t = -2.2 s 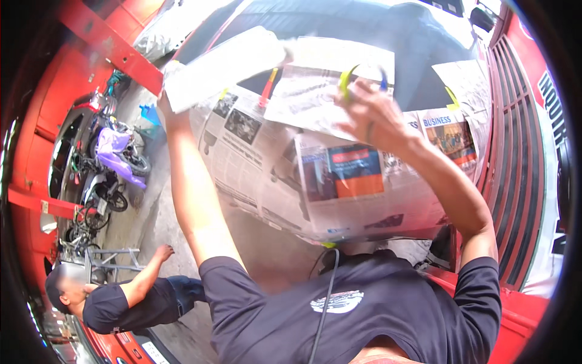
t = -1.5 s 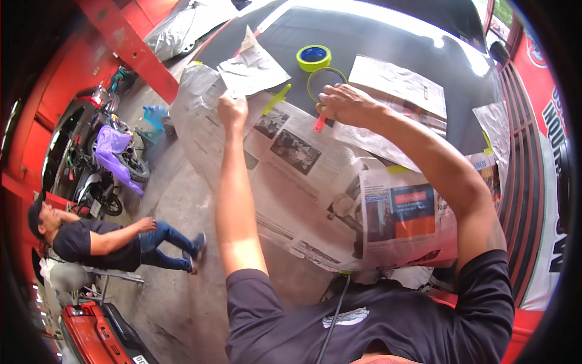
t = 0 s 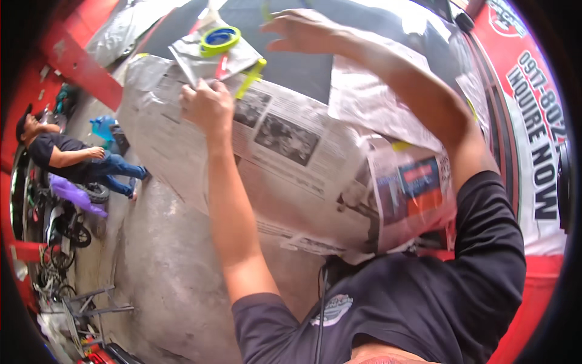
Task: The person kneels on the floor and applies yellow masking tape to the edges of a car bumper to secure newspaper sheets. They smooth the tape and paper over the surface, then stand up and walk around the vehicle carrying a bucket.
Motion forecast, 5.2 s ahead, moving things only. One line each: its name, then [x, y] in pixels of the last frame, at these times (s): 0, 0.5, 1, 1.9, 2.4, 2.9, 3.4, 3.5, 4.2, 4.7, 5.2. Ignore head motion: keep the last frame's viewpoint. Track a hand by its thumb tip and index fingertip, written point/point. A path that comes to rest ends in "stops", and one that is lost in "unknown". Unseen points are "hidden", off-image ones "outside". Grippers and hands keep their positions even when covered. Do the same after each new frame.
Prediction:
large newspaper sheet: [373, 96] [373, 96] [388, 66] [399, 82] [391, 79] [389, 94] [409, 101] [407, 98] [409, 97] [427, 97] [411, 89]
thin yellow masking tape roll: [268, 9] [392, 99] [432, 72] hidden hidden [460, 119] [449, 106] [452, 100] [457, 108] [502, 85] hidden
left hand: [216, 82]/[205, 83] [249, 85]/[234, 71] [386, 77]/[380, 77] [425, 131]/[413, 126] [420, 133]/[413, 130] [375, 128]/[372, 120] [425, 137]/[429, 137] [421, 136]/[425, 135] [422, 131]/[415, 124] [424, 133]/[423, 131] [335, 139]/[333, 129]
right hand: [277, 51]/[266, 33] [377, 127]/[379, 123] [405, 106]/[403, 96] [430, 134]/[414, 123] [427, 134]/[413, 127] [457, 139]/[449, 137] [435, 134]/[428, 120] [440, 136]/[434, 123] [444, 136]/[439, 132] [490, 96]/[490, 93] [501, 36]/[496, 31]

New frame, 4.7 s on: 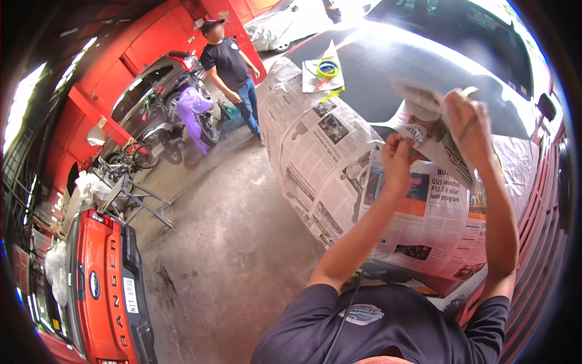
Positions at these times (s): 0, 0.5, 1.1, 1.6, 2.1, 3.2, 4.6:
large newspaper sheet: [432, 127] [429, 126] [429, 139] [444, 138] [440, 137] [432, 114] [442, 142]
thin yellow masking tape roll: [466, 96] hidden hidden hidden [453, 142] [476, 88] hidden
left hand: [407, 140]/[406, 138] [343, 125]/[345, 120] [351, 118]/[344, 102] [406, 157]/[405, 152] [427, 156]/[426, 161] [416, 143]/[417, 144] [409, 132]/[402, 116]
right hand: [451, 106]/[454, 105] [516, 73]/[515, 72] [508, 122]/[510, 118] [498, 132]/[503, 120] [430, 167]/[429, 150] [458, 98]/[460, 97] [525, 128]/[526, 129]

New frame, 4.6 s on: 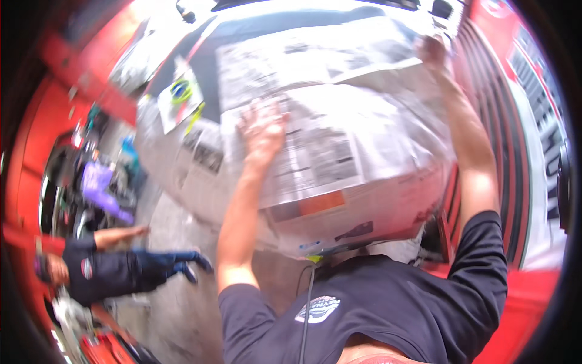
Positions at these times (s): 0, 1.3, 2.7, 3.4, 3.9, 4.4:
large newspaper sheet: [332, 109] [330, 105] [323, 103] stops
thin yellow masking tape roll: hidden [394, 84] [411, 98] [390, 131] [366, 145] [352, 156]
left hand: [290, 117]/[277, 103] [283, 119]/[266, 103] [287, 130]/[270, 113] [346, 134]/[338, 114] [355, 160]/[354, 146] [357, 172]/[349, 150]
right hand: [426, 46]/[427, 47] [380, 100]/[375, 92] [401, 113]/[388, 103] [401, 138]/[383, 104] [385, 145]/[371, 122] [373, 154]/[368, 140]

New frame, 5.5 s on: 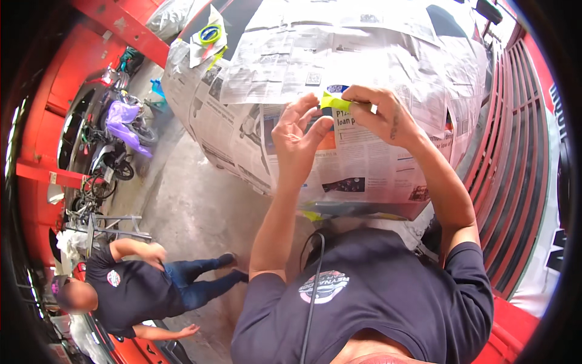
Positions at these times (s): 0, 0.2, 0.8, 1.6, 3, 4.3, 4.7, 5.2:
thin yellow masking tape roll: [337, 98] [336, 98] [261, 55] [260, 63] [256, 64] [276, 97] [340, 123] [350, 146]
left hand: [324, 111]/[316, 96] [321, 109]/[315, 103] [217, 61]/[217, 61] [238, 56]/[238, 53] [248, 54]/[242, 47] [283, 119]/[286, 108] [340, 149]/[346, 137] [337, 157]/[340, 138]
right hand: [355, 110]/[348, 106] [349, 110]/[339, 105] [262, 77]/[249, 70] [257, 89]/[245, 79] [254, 90]/[240, 80] [290, 107]/[292, 103] [360, 137]/[361, 134] [377, 156]/[370, 138]

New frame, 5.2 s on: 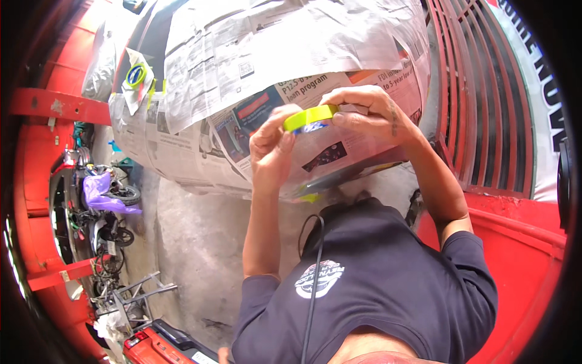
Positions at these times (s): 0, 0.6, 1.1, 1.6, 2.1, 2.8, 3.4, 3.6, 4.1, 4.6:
thin yellow masking tape roll: [310, 119] [292, 75] [313, 83] [341, 84] [342, 82] [353, 90] [354, 62] [381, 34] [382, 10] [381, 15]
left hand: [301, 137]/[296, 115] [249, 94]/[249, 100] [255, 94]/[252, 99] [255, 94]/[253, 95] [284, 80]/[274, 87] [298, 79]/[286, 86] [333, 59]/[332, 62] [337, 12]/[336, 14] outside outside
right hand: [342, 116]/[326, 101] [308, 80]/[288, 74] [309, 77]/[295, 76] [313, 78]/[306, 80] [313, 80]/[303, 80] [324, 84]/[326, 81] [365, 67]/[345, 54] [384, 47]/[370, 25] [387, 19]/[382, 7] [383, 17]/[388, 25]

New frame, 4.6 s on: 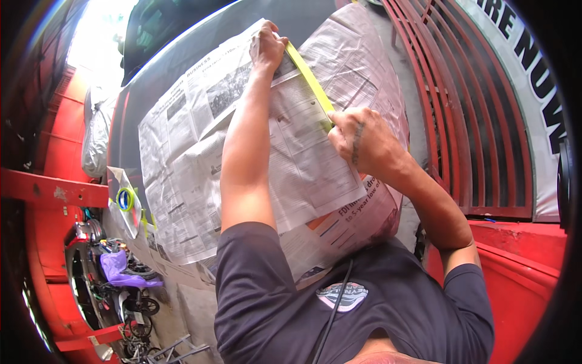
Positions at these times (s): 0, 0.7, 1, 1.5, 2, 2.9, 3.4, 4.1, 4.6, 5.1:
small folded newspaper: [125, 206] [125, 206] [125, 206] [125, 206] [125, 206] [125, 206] [125, 206] [125, 206] [130, 194] [123, 168]
thin yellow masking tape roll: [331, 125] [339, 119] [362, 118] [412, 119] [320, 151] [148, 168] [160, 176] stops
stacked yellow masking tape rolls: [125, 199] [125, 199] [125, 199] [125, 199] [125, 199] [125, 199] [125, 199] [131, 190] [163, 133] [138, 174]
left hand: [284, 36]/[278, 37] [303, 62]/[290, 44] [303, 62]/[291, 49] [309, 73]/[303, 59] [313, 155]/[289, 126] [210, 294]/[205, 286] [281, 320]/[283, 317] [151, 268]/[146, 262] [133, 201]/[123, 196] [117, 171]/[110, 162]
right hand: [334, 129]/[343, 133] [339, 128]/[341, 126] [373, 107]/[371, 103] [431, 129]/[405, 112] [360, 158]/[325, 140] [162, 179]/[156, 173] [139, 208]/[131, 198] [138, 184]/[135, 179] [178, 124]/[178, 115] [171, 193]/[159, 179]

